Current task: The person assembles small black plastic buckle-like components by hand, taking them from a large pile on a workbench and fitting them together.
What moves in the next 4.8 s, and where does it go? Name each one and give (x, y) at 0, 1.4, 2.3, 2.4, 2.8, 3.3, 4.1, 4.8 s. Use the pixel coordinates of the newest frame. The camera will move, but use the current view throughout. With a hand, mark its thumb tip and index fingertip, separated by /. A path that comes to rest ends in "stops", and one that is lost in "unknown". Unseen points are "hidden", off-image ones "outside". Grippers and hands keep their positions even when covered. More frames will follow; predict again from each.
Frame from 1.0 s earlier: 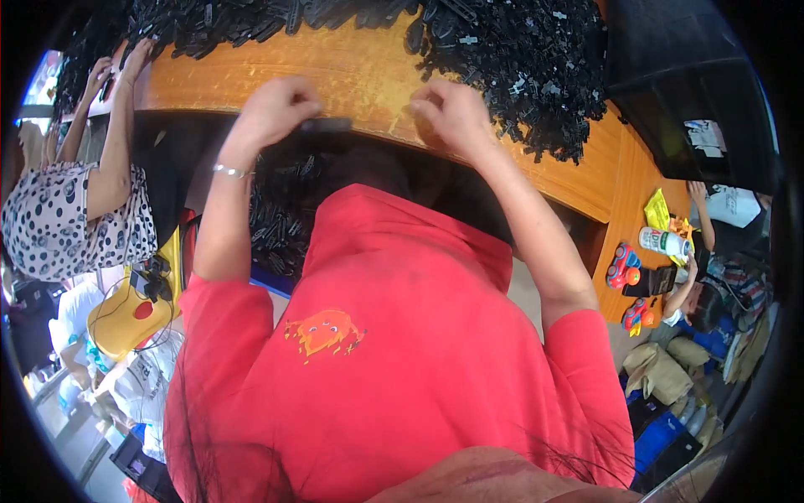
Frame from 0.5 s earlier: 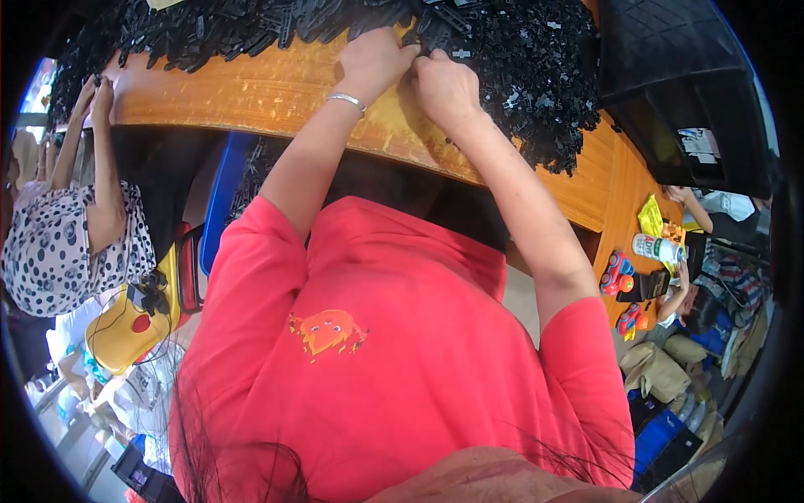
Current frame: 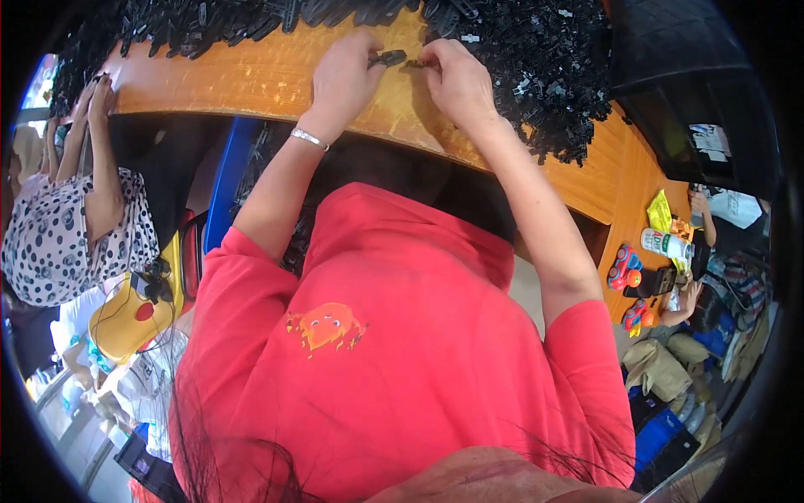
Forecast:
long black plastic buckle piece: (388, 59) (383, 92) hidden hidden hidden hidden hidden hidden
long black plastic buckle piece: hidden hidden hidden hidden hidden (384, 56) (386, 81) (389, 90)
small black plastic insert: hidden hidden hidden hidden hidden (423, 77) (408, 84) hidden
left hand: (379, 65)/(374, 49) (372, 89)/(371, 75) (378, 44)/(367, 36) (424, 38)/(409, 25) (440, 34)/(418, 16) (378, 68)/(374, 45) (375, 88)/(373, 70) (374, 79)/(379, 65)
right hand: (425, 70)/(426, 57) (392, 93)/(394, 86) (436, 79)/(441, 73) (435, 79)/(440, 75) (435, 93)/(432, 81) (423, 87)/(433, 74) (413, 89)/(417, 83) (403, 88)/(410, 84)

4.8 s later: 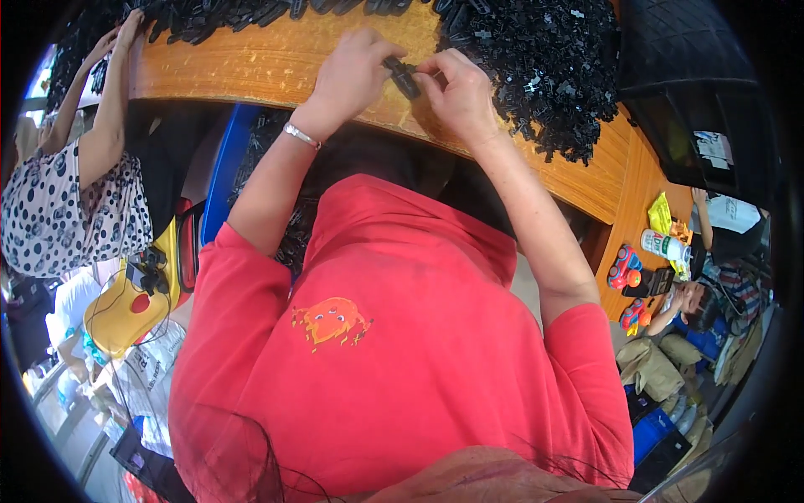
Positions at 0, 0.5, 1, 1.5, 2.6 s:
small black plastic insert: hidden hidden hidden (453, 84) (424, 66)
left hand: (387, 66)/(393, 53) (392, 74)/(397, 61) (401, 68)/(393, 64) (391, 44)/(382, 36) (397, 61)/(382, 52)
right hand: (417, 77)/(425, 73) (417, 75)/(420, 68) (416, 76)/(434, 73) (458, 94)/(469, 90) (427, 76)/(438, 71)

